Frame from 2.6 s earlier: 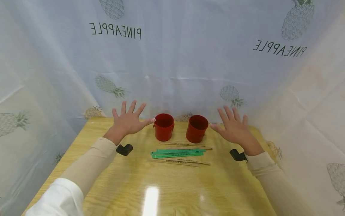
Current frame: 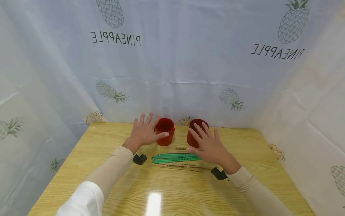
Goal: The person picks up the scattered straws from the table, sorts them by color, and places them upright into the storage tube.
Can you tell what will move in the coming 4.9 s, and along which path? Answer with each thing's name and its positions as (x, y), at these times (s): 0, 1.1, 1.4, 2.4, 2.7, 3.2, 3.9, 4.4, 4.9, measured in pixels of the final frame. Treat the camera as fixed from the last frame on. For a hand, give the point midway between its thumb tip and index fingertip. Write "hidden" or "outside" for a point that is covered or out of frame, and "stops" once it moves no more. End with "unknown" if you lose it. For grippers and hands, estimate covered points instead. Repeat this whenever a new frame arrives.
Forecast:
brown paper-wrapped straw: (184, 166) (184, 166) (184, 166) (184, 166) (184, 166) (183, 163) (184, 164) (185, 163) (184, 155)
right hand: (188, 140) (184, 149) (184, 150) (189, 151) (192, 156) (197, 164) (198, 168) (199, 169) (198, 164)

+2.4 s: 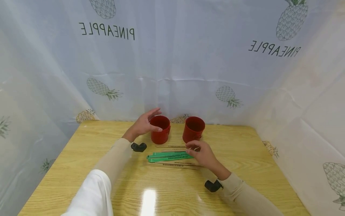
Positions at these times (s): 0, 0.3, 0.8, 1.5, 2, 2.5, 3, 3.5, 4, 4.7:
brown paper-wrapped straw: (180, 164) (180, 164) (180, 163) (180, 163) (181, 163) (181, 154) (184, 129) (175, 118) (163, 112) (152, 120)
right hand: (186, 151) (188, 156) (194, 162) (194, 167) (196, 168) (195, 163) (192, 148) (179, 130) (167, 121) (160, 124)

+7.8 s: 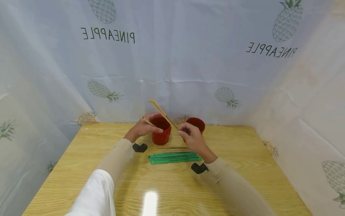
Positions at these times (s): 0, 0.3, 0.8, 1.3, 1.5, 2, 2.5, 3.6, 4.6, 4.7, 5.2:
brown paper-wrapped straw: (166, 117) (159, 113) (152, 108) (152, 122) stops
brown paper-wrapped straw: (181, 151) (181, 151) (181, 151) (181, 151) (181, 151) (181, 151) (183, 151) (182, 150) (178, 130) (174, 124) (160, 112)
right hand: (178, 133) (170, 127) (160, 122) (165, 128) (172, 133) (187, 148) (194, 149) (193, 152) (178, 133) (176, 128) (161, 118)

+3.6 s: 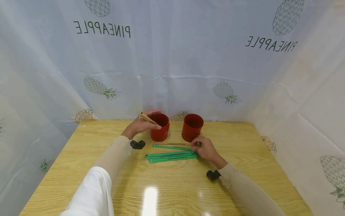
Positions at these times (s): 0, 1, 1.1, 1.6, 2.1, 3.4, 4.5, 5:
brown paper-wrapped straw: (180, 147) (176, 127) (171, 120) (158, 108) (154, 113) (151, 120) stops
right hand: (191, 149) (176, 130) (173, 125) (159, 115) (158, 121) (197, 137) (189, 149) (192, 148)

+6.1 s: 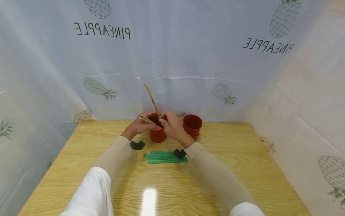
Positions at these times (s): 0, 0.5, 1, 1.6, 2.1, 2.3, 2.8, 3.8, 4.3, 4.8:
brown paper-wrapped straw: (154, 103) (152, 120) stops
left hand: (161, 122) (160, 121) (160, 120) (153, 121) (148, 133) (153, 139) (175, 138) (192, 120) stops
right hand: (160, 120) (160, 122) (173, 133) (187, 148) (190, 153) (190, 154) (190, 157) (183, 160) (184, 164) (190, 165)

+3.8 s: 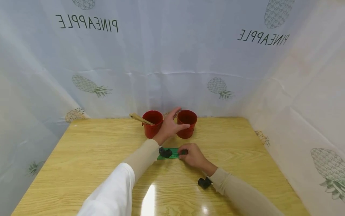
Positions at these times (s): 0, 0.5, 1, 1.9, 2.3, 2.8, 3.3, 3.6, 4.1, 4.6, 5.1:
green paper-wrapped straw: (170, 158) (171, 160) (174, 161) (199, 109) (188, 103) (179, 113) (180, 120) stops
right hand: (178, 157) (178, 160) (185, 162) (198, 120) (189, 113) (182, 118) (184, 126) (182, 147) (173, 156) (176, 159) (191, 156)

